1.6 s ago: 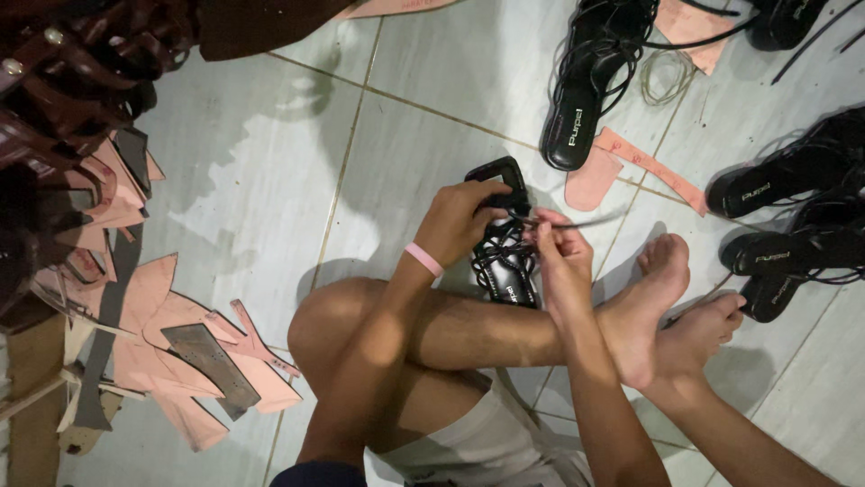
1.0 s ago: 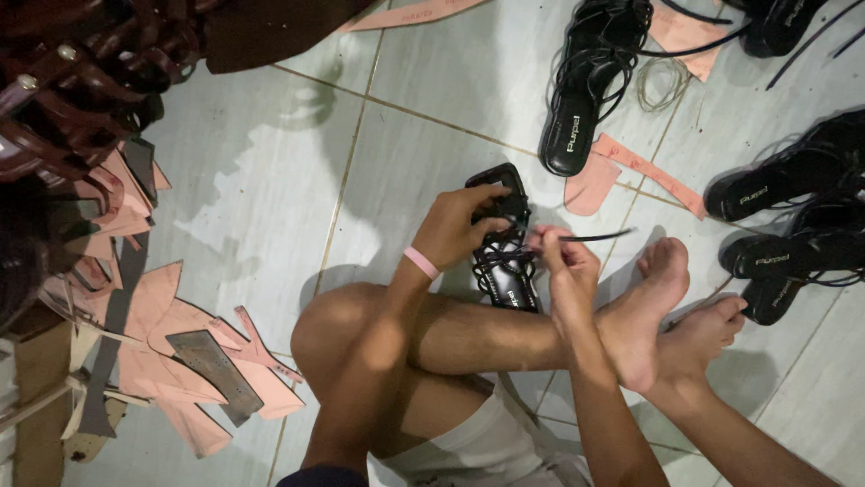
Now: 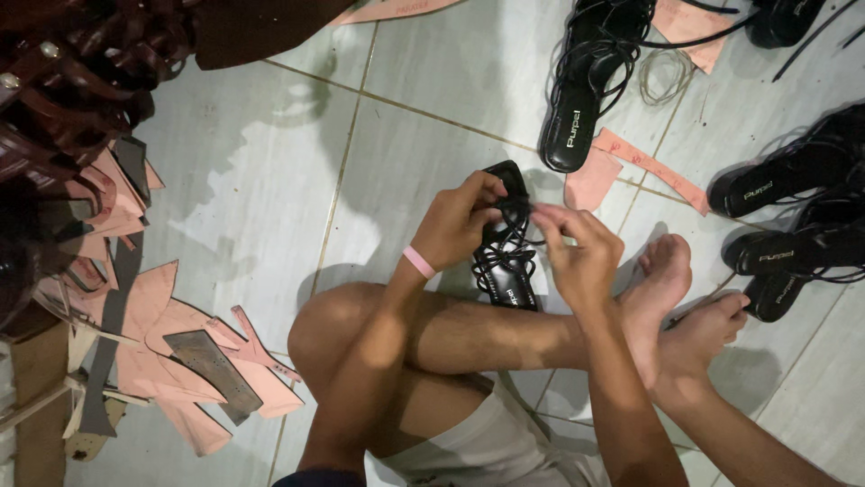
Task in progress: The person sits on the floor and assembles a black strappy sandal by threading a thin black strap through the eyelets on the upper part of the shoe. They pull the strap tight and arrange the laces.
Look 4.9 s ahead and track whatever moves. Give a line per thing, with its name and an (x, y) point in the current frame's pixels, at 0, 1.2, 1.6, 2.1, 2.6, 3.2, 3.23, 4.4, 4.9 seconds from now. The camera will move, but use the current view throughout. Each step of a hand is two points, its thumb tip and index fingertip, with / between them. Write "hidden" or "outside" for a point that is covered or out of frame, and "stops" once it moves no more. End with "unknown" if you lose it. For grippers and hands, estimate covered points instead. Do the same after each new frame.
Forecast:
thin black strap: (530, 210) (521, 207) (515, 207) (525, 213) (506, 203) (485, 205) (487, 203) (524, 237) (514, 252)
left hand: (495, 213)/(498, 189) (503, 215)/(507, 192) (503, 216)/(506, 194) (500, 211)/(509, 192) (498, 207)/(503, 182) (476, 199)/(465, 186) (474, 202)/(463, 189) (505, 235)/(510, 234) (507, 259)/(511, 245)
right hand: (541, 216)/(546, 198) (532, 209)/(527, 201) (525, 210)/(523, 204) (534, 218)/(538, 204) (510, 221)/(519, 187) (513, 216)/(513, 194) (516, 215)/(516, 194) (541, 244)/(542, 226) (528, 249)/(533, 219)

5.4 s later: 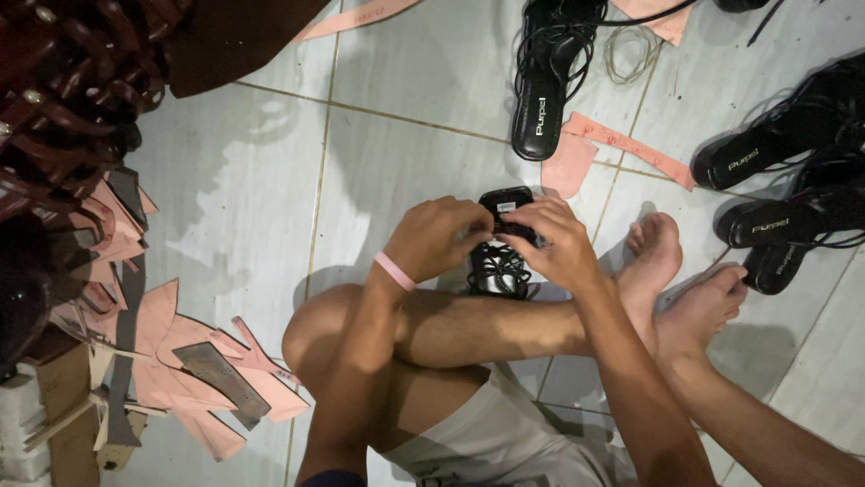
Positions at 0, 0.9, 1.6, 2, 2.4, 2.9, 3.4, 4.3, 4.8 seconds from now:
thin black strap: (495, 234) (506, 233) (510, 227) (515, 224) (514, 226) (517, 227) (522, 214) stops
left hand: (487, 234)/(484, 226) (498, 237)/(493, 237) (495, 241)/(501, 208) (496, 235)/(510, 212) (503, 236)/(506, 219) (513, 241)/(521, 208) (511, 234)/(521, 229) (511, 239)/(506, 223) (511, 239)/(513, 213)
right hand: (504, 237)/(509, 215) (509, 238)/(509, 214) (527, 234)/(525, 213) (527, 232)/(523, 218) (523, 234)/(520, 220) (522, 230)/(522, 218) (526, 230)/(523, 209) (528, 224)/(528, 217) (532, 218)/(524, 207)

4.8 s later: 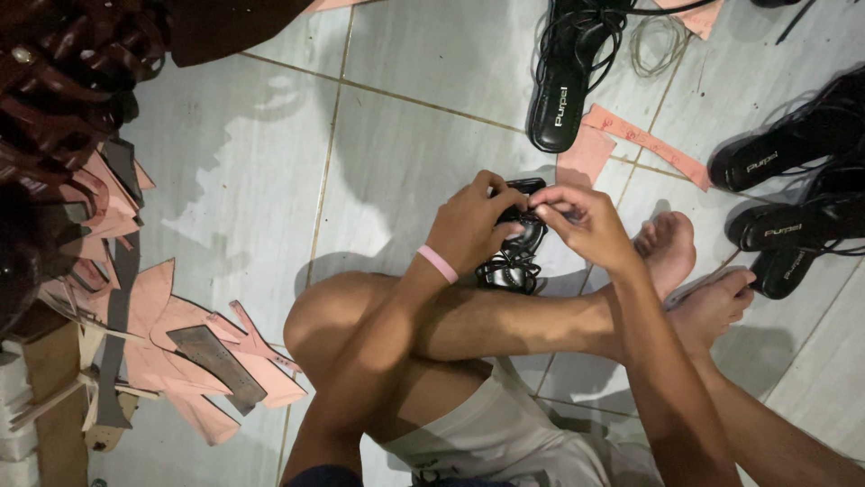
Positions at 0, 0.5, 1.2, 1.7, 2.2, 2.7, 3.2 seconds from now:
thin black strap: (528, 210) (525, 213) (528, 205) (526, 212) (522, 219) (519, 216) (512, 218)
left hand: (518, 233)/(522, 206) (525, 226)/(516, 207) (517, 218)/(513, 208) (511, 236)/(513, 213) (519, 237)/(512, 220) (512, 212)/(506, 207) (507, 209)/(499, 210)
right hand: (540, 212)/(532, 200) (534, 211)/(533, 208) (541, 202)/(537, 195) (538, 214)/(540, 202) (532, 216)/(531, 207) (512, 230)/(522, 208) (511, 228)/(521, 219)

